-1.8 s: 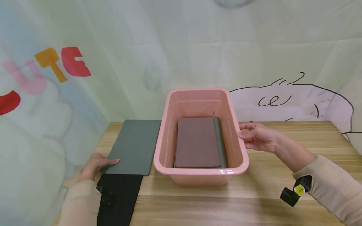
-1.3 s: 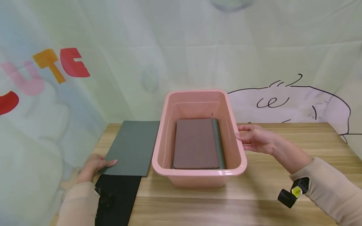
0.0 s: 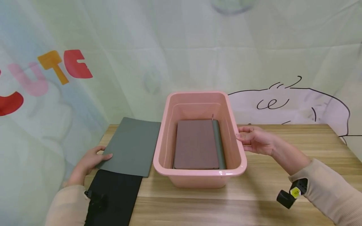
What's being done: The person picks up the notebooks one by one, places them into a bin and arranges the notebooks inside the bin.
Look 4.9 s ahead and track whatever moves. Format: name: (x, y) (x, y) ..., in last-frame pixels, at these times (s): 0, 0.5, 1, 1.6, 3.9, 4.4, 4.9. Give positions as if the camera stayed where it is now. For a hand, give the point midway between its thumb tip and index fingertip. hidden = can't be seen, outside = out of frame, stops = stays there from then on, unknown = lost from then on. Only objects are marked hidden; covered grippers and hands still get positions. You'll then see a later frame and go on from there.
gray-green notebook: (132, 147) (131, 144) (130, 142) (123, 136) hidden (125, 117) (136, 115)
left hand: (107, 152) (106, 147) (105, 144) (94, 141) unknown

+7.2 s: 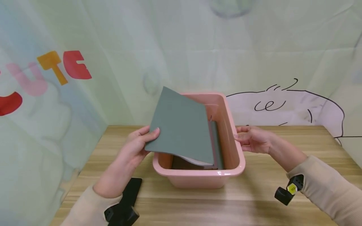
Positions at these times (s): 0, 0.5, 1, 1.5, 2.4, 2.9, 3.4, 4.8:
gray-green notebook: (183, 127) (188, 131) (191, 131) (197, 132) (202, 134) (203, 135) (202, 136) (196, 143)
left hand: (154, 126) (159, 129) (165, 127) (173, 128) (182, 131) (181, 135) (181, 138) (150, 129)

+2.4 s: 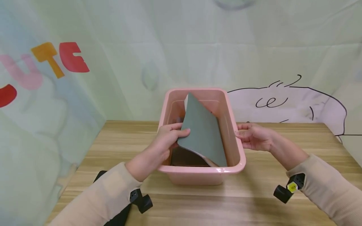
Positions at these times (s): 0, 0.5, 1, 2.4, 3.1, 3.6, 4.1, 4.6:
gray-green notebook: (203, 131) (203, 132) (203, 133) (196, 140) stops
left hand: (183, 127) (181, 132) (181, 134) (150, 125) (119, 150) (109, 161) (106, 166) (98, 168)

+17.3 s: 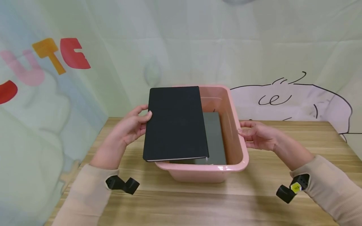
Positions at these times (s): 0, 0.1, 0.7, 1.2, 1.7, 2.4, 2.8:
black notebook: (175, 123) (177, 123) (187, 124) (194, 125) (200, 126) (205, 128) (207, 130)
left hand: (148, 109) (149, 109) (159, 110) (166, 109) (173, 110) (181, 110) (183, 113)

